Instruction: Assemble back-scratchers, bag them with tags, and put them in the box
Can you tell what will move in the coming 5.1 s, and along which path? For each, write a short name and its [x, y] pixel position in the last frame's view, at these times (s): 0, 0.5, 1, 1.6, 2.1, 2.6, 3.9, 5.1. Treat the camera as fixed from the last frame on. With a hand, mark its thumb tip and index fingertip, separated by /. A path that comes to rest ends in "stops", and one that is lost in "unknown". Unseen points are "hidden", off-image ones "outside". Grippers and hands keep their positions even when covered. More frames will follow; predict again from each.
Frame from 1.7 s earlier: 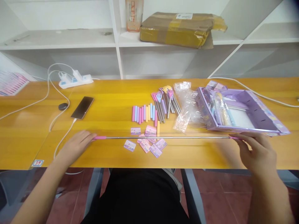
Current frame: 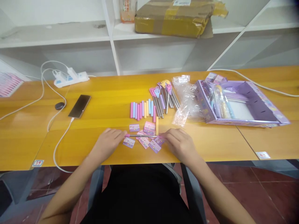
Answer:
pink telescopic back-scratcher: [143, 136] [161, 133] [160, 131] [144, 133] [136, 137] [135, 140] [154, 141] [134, 109]
left hand: [121, 137]/[124, 135] [91, 135]/[93, 133] [91, 135]/[94, 133] [128, 138]/[132, 135] [122, 134]/[123, 137] [120, 134]/[121, 139] [78, 129]/[74, 139] [129, 115]/[128, 116]
right hand: [166, 137]/[163, 137] [226, 133]/[224, 133] [221, 131]/[222, 132] [162, 132]/[156, 132] [149, 140]/[149, 140] [147, 143]/[150, 146] [281, 160]/[238, 149] [183, 88]/[174, 89]

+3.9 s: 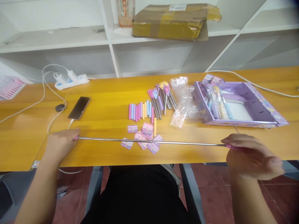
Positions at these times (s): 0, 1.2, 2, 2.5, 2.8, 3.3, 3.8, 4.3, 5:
pink telescopic back-scratcher: [150, 142] [132, 110] [131, 105] [132, 107] [137, 110] [141, 113] [147, 109] [148, 108] [140, 116]
clear plastic bag: hidden [180, 95] [189, 98] [168, 96] [152, 94] [138, 103] [135, 109] [115, 108] [119, 110]
left hand: [77, 131]/[73, 140] [127, 117]/[126, 117] [126, 113]/[124, 111] [128, 113]/[127, 112] [135, 118]/[135, 116] [141, 128]/[141, 130] [140, 127]/[137, 128] [114, 105]/[116, 108] [119, 107]/[118, 108]
right hand: [275, 161]/[234, 150] [180, 90]/[171, 91] [186, 101]/[191, 98] unknown

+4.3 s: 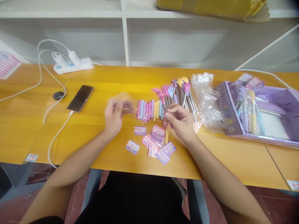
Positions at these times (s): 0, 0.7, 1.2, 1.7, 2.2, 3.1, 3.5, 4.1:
pink telescopic back-scratcher: [164, 109] [152, 117] [140, 106] [136, 103] [131, 106] [127, 105] [130, 105] [132, 108]
clear plastic bag: [122, 105] [128, 107] [120, 100] [118, 97] [117, 99] [122, 102] [124, 100] [126, 102]
left hand: [122, 101]/[124, 103] [128, 103]/[126, 105] [123, 100]/[122, 100] [117, 94]/[117, 98] [138, 111]/[135, 110] [140, 115]/[137, 114] [148, 123]/[146, 121] [152, 132]/[151, 126]
right hand: [165, 114]/[168, 115] [155, 120]/[160, 122] [155, 119]/[156, 113] [161, 115]/[162, 114] [155, 121]/[157, 117] [153, 128]/[152, 125] [151, 126]/[150, 127] [150, 125]/[152, 126]

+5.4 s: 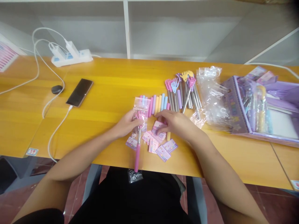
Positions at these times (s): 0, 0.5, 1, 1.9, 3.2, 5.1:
pink telescopic back-scratcher: [139, 138] [143, 157] [141, 161] [145, 164] [145, 163] [159, 126]
clear plastic bag: [139, 138] [143, 157] [141, 160] [144, 161] [146, 159] [155, 122]
pink and purple paper tag: [159, 128] [157, 122] [153, 135] [154, 122] [151, 123] [138, 94]
left hand: [144, 122]/[145, 116] [151, 126]/[151, 127] [148, 117]/[143, 129] [149, 128]/[151, 130] unknown
right hand: [155, 131]/[156, 120] [156, 121]/[159, 120] [155, 137]/[153, 138] [155, 124]/[157, 104] [157, 119]/[155, 106] [155, 130]/[154, 128]

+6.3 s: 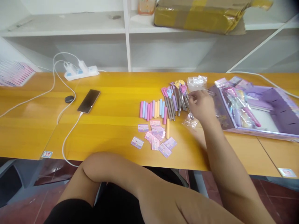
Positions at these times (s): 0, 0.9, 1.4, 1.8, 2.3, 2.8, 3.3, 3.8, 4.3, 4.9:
pink handle grip: [141, 110] [141, 110] [141, 110] [135, 108] [146, 119] [146, 119] [147, 120] stops
metal rod with pink claw: [181, 101] [184, 96] [186, 97] [195, 93] [185, 101] [181, 106] [181, 106] [181, 106] [180, 107] [175, 108]
right hand: [192, 98]/[189, 97] [181, 103]/[182, 100] [180, 103]/[185, 96] [189, 95]/[188, 98] [177, 103]/[174, 108] [174, 109]/[170, 111] [172, 111]/[169, 113] [171, 112]/[165, 113] [189, 99]/[173, 106] [189, 99]/[174, 108]

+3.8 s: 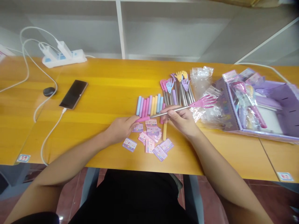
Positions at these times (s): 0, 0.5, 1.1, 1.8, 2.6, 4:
pink handle grip: [142, 119] [143, 119] [141, 121] [142, 122] [131, 117] [131, 123]
metal rod with pink claw: [182, 108] [181, 110] [174, 112] [168, 116] [158, 115] [153, 120]
left hand: [138, 122]/[139, 121] [139, 122]/[139, 122] [139, 123]/[139, 123] [140, 125]/[141, 124] [137, 119]/[132, 116] [139, 124]/[127, 124]
right hand: [168, 112]/[161, 113] [192, 97]/[171, 104] [192, 96]/[172, 107] [184, 103]/[163, 113] [167, 108]/[166, 112] [160, 115]/[164, 122]

